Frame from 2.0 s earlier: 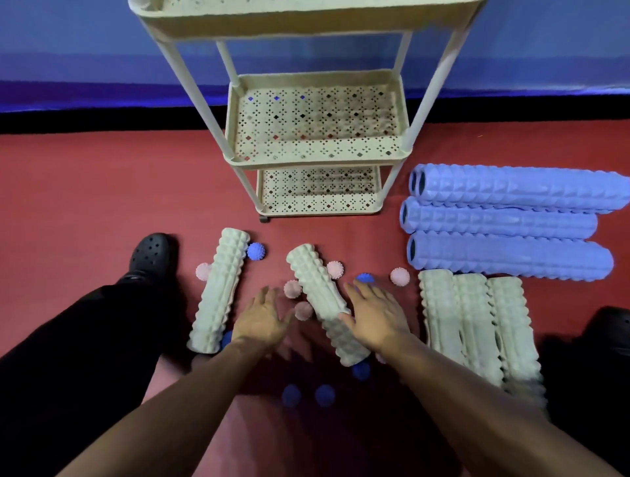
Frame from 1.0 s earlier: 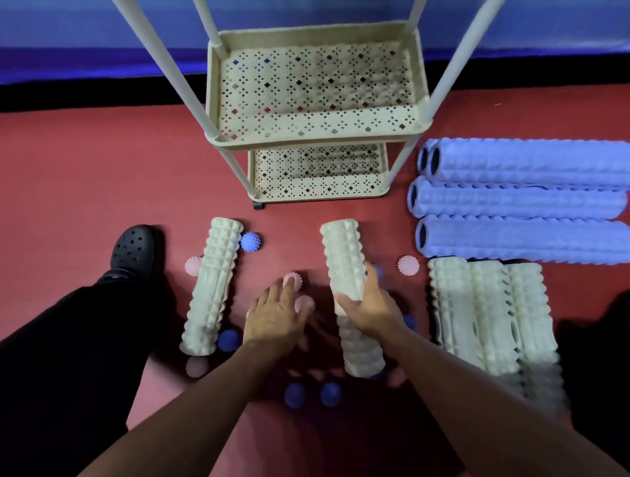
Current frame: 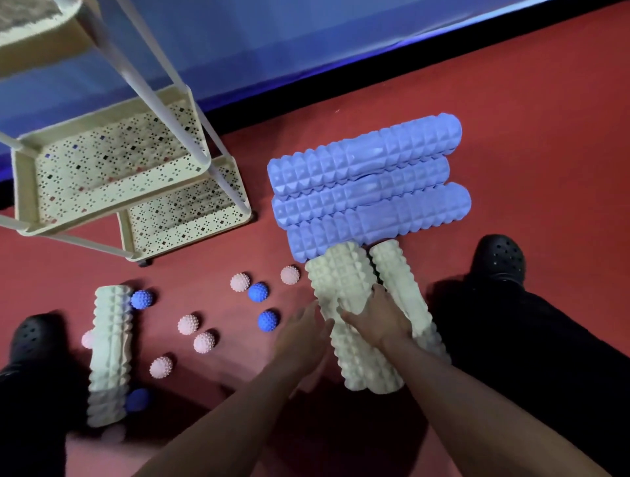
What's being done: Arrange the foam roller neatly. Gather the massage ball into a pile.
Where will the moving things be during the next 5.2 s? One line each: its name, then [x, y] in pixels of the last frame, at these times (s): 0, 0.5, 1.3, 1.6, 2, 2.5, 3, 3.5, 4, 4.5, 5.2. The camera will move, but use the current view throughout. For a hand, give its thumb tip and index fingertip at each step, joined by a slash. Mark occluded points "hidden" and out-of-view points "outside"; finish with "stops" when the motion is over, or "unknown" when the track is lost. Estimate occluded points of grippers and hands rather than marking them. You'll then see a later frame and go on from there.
white foam roller: [110, 354] [110, 354] [114, 348] [111, 346] [112, 329] [219, 335] [295, 298] [390, 284] [398, 301] [394, 301] [376, 263]
left hand: [331, 317]/[319, 300] [268, 322]/[252, 308] [128, 357]/[100, 362] [115, 357]/[91, 362] [109, 343]/[116, 353] [204, 382]/[216, 366] [302, 370]/[292, 332] [306, 304]/[297, 269] [299, 305]/[289, 283] [267, 325]/[257, 298] outside/[62, 475]
right hand: [339, 309]/[372, 289] [301, 313]/[313, 277] [178, 340]/[184, 303] [170, 342]/[174, 306] [138, 334]/[166, 291] [182, 348]/[198, 333] [245, 351]/[279, 299] [370, 299]/[399, 284] [379, 299]/[407, 292] [376, 308]/[396, 289] outside/[149, 451]

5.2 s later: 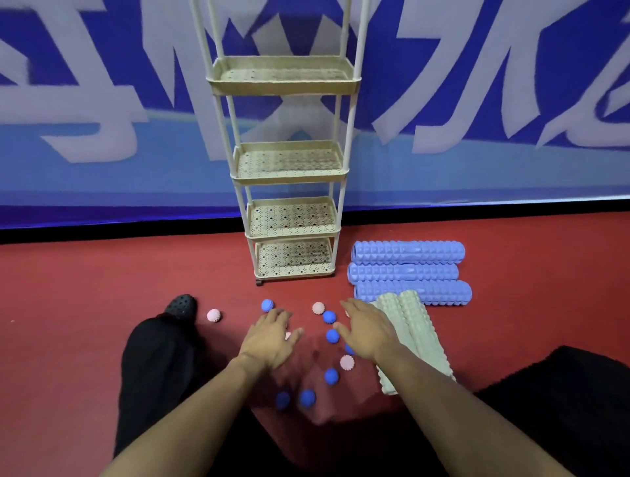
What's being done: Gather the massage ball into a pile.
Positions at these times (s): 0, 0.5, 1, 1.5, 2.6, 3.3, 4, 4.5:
pink spiky massage ball: [256, 347] [256, 347] [256, 347] [256, 347] [259, 344] [280, 336] stops
blue spiky massage ball: [236, 364] [236, 364] [236, 364] [236, 364] [236, 364] [236, 364] [239, 363] [243, 352]
left hand: [301, 328]/[290, 312] [285, 318]/[273, 298] [267, 286]/[256, 271] [270, 288]/[263, 278] [268, 346]/[260, 341] [285, 335]/[274, 331] [256, 366]/[244, 352] [250, 356]/[242, 348]
right hand: [337, 320]/[342, 297] [316, 309]/[323, 283] [304, 279]/[309, 260] [299, 296]/[302, 281] [283, 342]/[289, 331] [288, 334]/[292, 323] [317, 335]/[325, 323] [322, 336]/[326, 327]

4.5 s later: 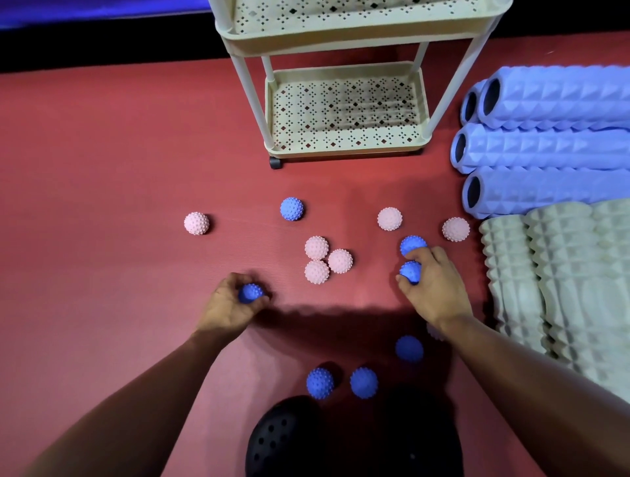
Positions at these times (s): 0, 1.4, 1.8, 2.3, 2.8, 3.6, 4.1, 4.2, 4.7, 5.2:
blue spiky massage ball: [251, 293] [294, 260] stops
blue spiky massage ball: [411, 271] [342, 286] stops
pink spiky massage ball: hidden [209, 328] [277, 307] [298, 288] stops
blue spiky massage ball: [363, 383] [364, 384] [348, 339] [321, 297] [314, 315] stops
blue spiky massage ball: [320, 383] [320, 383] [320, 383] [320, 383] [320, 383] [329, 370] [263, 277] [273, 275] stops
blue spiky massage ball: [453, 299] [453, 299] [453, 299] [453, 299] [453, 299] [444, 295] [374, 271] [368, 271] stops
pink spiky massage ball: [435, 331] [435, 331] [435, 331] [435, 331] [435, 328] [435, 322] [366, 298] [362, 299] [365, 348] [365, 348]
blue spiky massage ball: [409, 348] [409, 348] [409, 348] [409, 348] [409, 348] [409, 348] [409, 348] [409, 348] [414, 350] [400, 310]
left hand: [263, 303]/[249, 287] [220, 352]/[215, 335] [287, 303]/[288, 300] [298, 280]/[293, 278] [283, 290]/[276, 291] [331, 376]/[319, 367] [270, 281]/[258, 276] [278, 280]/[267, 273] [286, 291]/[273, 274] [316, 327]/[314, 299]
right hand: [399, 279]/[407, 260] [347, 386]/[343, 353] [337, 337]/[342, 334] [312, 310]/[312, 290] [374, 301]/[385, 281] [418, 330]/[429, 317] [353, 302]/[357, 287] [350, 303]/[352, 280] [394, 360]/[401, 324] [384, 321]/[393, 296]

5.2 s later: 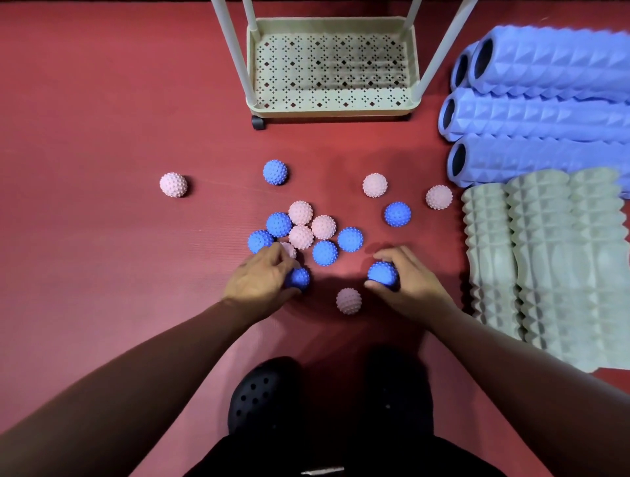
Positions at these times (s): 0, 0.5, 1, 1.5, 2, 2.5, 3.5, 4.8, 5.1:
blue spiky massage ball: [298, 277] [306, 267] stops
pink spiky massage ball: [348, 301] [348, 301] [331, 286] stops
blue spiky massage ball: [382, 274] [346, 267] stops
pink spiky massage ball: [173, 184] [173, 184] [173, 184] [173, 184] [176, 187] [259, 195] [279, 203] stops
blue spiky massage ball: [276, 172] [276, 172] [276, 172] [276, 172] [273, 170] [329, 199] hidden [322, 199] [322, 199]
pink spiky massage ball: [375, 185] [375, 185] [375, 185] [375, 185] [375, 185] [375, 185] [375, 185] [233, 196] [250, 215]
blue spiky massage ball: [397, 213] [397, 213] [397, 213] [397, 213] [397, 213] [397, 213] [397, 212] [352, 209] [344, 211]
pink spiky massage ball: [439, 197] [439, 197] [439, 197] [439, 197] [439, 197] [439, 197] [442, 191] [372, 196] [360, 194]
left hand: [299, 290]/[297, 263] [310, 269]/[301, 254] [309, 258]/[290, 249] [256, 225]/[245, 216] [178, 193]/[176, 180] [266, 201]/[260, 187] [361, 182]/[357, 163] [244, 197]/[231, 191] [256, 220]/[251, 208]
right hand: [366, 284]/[376, 261] [335, 278]/[357, 263] [325, 289]/[341, 274] [306, 246]/[322, 233] [271, 183]/[263, 172] [326, 202]/[326, 188] [384, 213]/[402, 198] [341, 220]/[350, 200] [340, 224]/[342, 196]

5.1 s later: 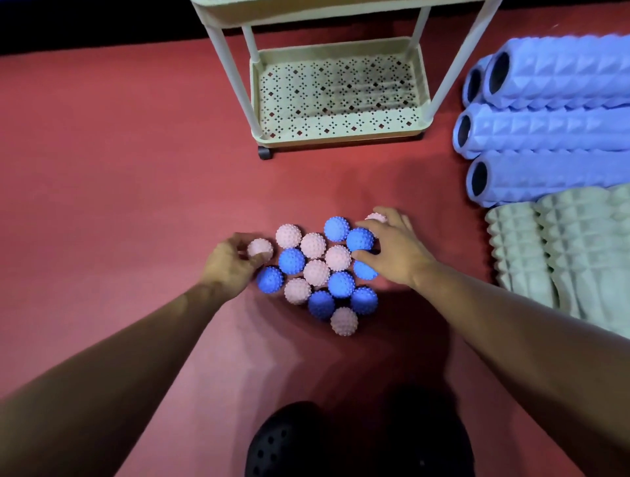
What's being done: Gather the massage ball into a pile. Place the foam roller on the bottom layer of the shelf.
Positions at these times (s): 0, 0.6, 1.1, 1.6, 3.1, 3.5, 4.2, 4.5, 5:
blue foam roller: [565, 71] [565, 71] [565, 71] [565, 71] [565, 71] [565, 71] [565, 71] [565, 71] outside
left hand: [267, 255]/[261, 242] [273, 251]/[266, 243] [275, 252]/[271, 240] [261, 248]/[252, 223] unknown
right hand: [355, 254]/[356, 224] [353, 247]/[349, 224] [355, 241]/[357, 206] [368, 234]/[363, 202] unknown

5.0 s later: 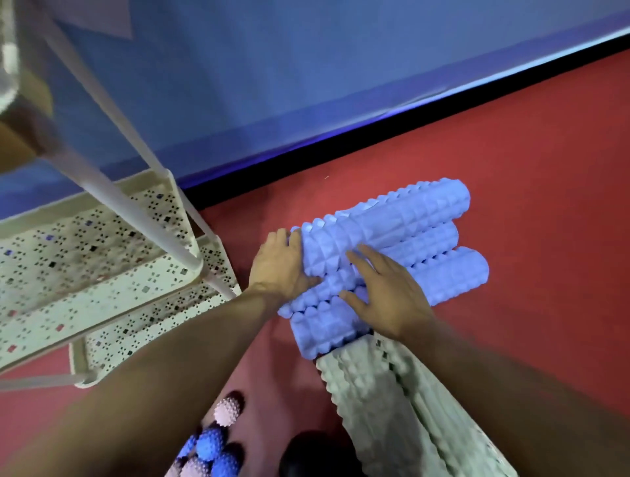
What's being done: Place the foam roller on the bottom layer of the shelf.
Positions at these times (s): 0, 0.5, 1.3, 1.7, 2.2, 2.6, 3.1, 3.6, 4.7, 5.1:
blue foam roller: [382, 224] [377, 275] outside outside [201, 369] [289, 343] [243, 333] [191, 346] [162, 346] [153, 340]
left hand: [322, 278]/[296, 234] outside/[160, 352] unknown
right hand: [343, 291]/[350, 251] [384, 388]/[400, 254] unknown

